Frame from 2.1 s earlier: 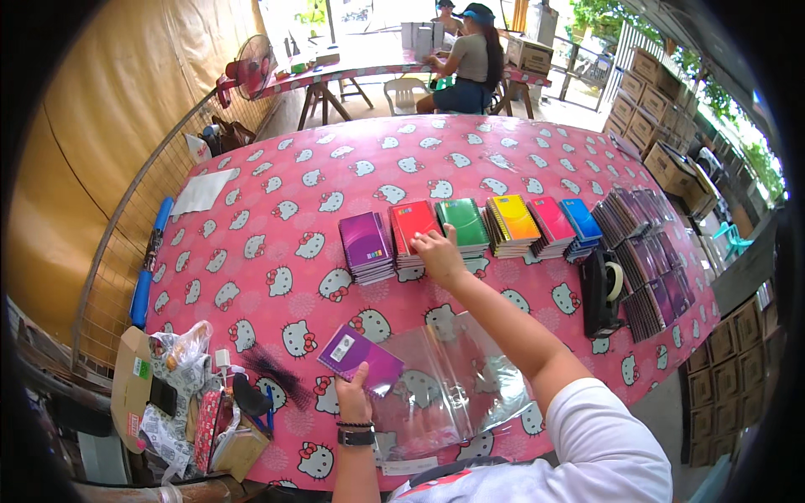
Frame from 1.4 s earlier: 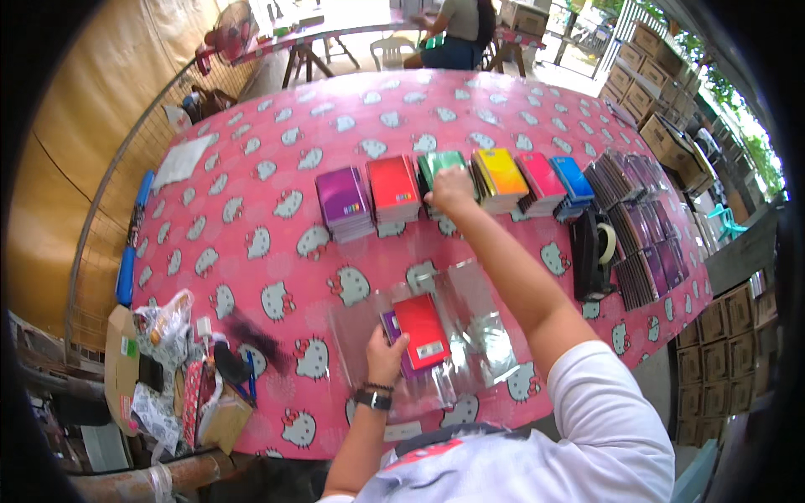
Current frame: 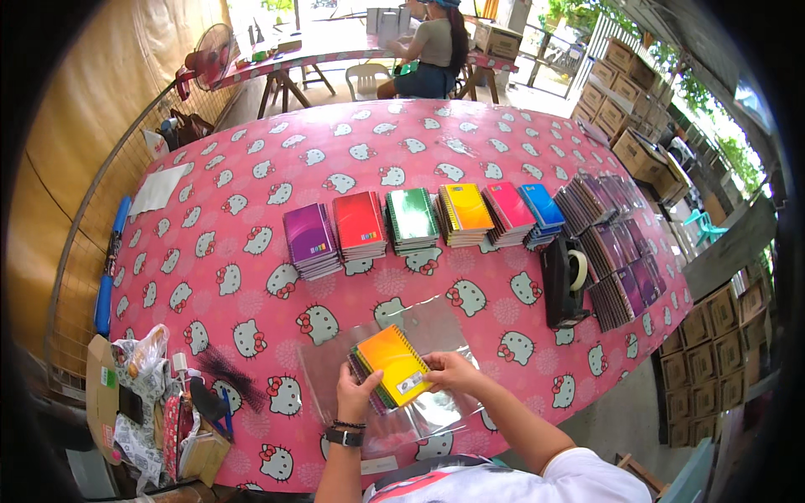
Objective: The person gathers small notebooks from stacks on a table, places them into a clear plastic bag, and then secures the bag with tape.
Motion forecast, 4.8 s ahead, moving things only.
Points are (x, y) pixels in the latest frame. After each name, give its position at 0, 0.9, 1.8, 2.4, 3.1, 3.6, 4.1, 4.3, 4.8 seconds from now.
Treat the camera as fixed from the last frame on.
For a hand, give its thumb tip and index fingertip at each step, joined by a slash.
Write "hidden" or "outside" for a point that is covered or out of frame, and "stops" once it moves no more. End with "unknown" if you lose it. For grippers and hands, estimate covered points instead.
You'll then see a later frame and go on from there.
yellow spiral notebook: (395, 365) (396, 383) (399, 403) hidden hidden hidden hidden hidden hidden
pink spiral notebook: (508, 205) (401, 349) (387, 367) hidden hidden hidden hidden hidden hidden
blue spiral notebook: (542, 205) (542, 205) (469, 255) (408, 416) (395, 411) (387, 373) stops
left hand: (375, 371)/(363, 360) (370, 374)/(354, 356) (365, 372)/(349, 356) (408, 417)/(373, 361) (393, 401)/(370, 370) (382, 362)/(357, 358) (380, 370)/(346, 359) (399, 378)/(347, 359) (368, 386)/(358, 372)
right hand: (427, 364)/(421, 356) (433, 347)/(429, 341) (488, 258)/(483, 246) (418, 413)/(418, 353) (425, 387)/(418, 349) (439, 329)/(444, 324) (408, 391)/(399, 370) (402, 422)/(391, 408) (401, 376)/(410, 352)

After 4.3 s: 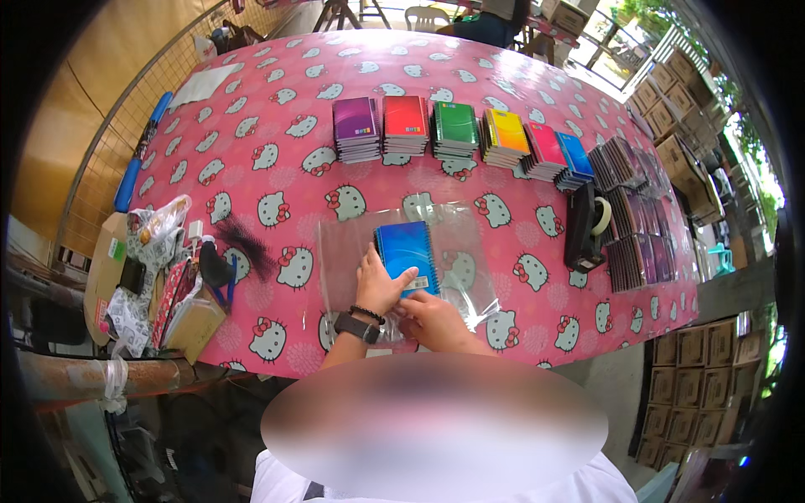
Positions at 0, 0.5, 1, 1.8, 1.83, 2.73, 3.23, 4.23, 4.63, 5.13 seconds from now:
left hand: (417, 270)/(369, 244) (384, 272)/(377, 260) (390, 273)/(378, 259) (353, 261)/(352, 249) (351, 259)/(348, 246) (381, 268)/(358, 242) (337, 277)/(307, 250) (349, 272)/(343, 258) (410, 314)/(409, 284) (391, 278)/(380, 245)
right hand: (411, 314)/(403, 297) (419, 270)/(432, 250) (414, 271)/(429, 238) (409, 271)/(420, 238) (409, 271)/(419, 239) (363, 274)/(389, 272) (384, 261)/(390, 263) (389, 258)/(394, 260) (398, 259)/(405, 262) (431, 289)/(396, 257)

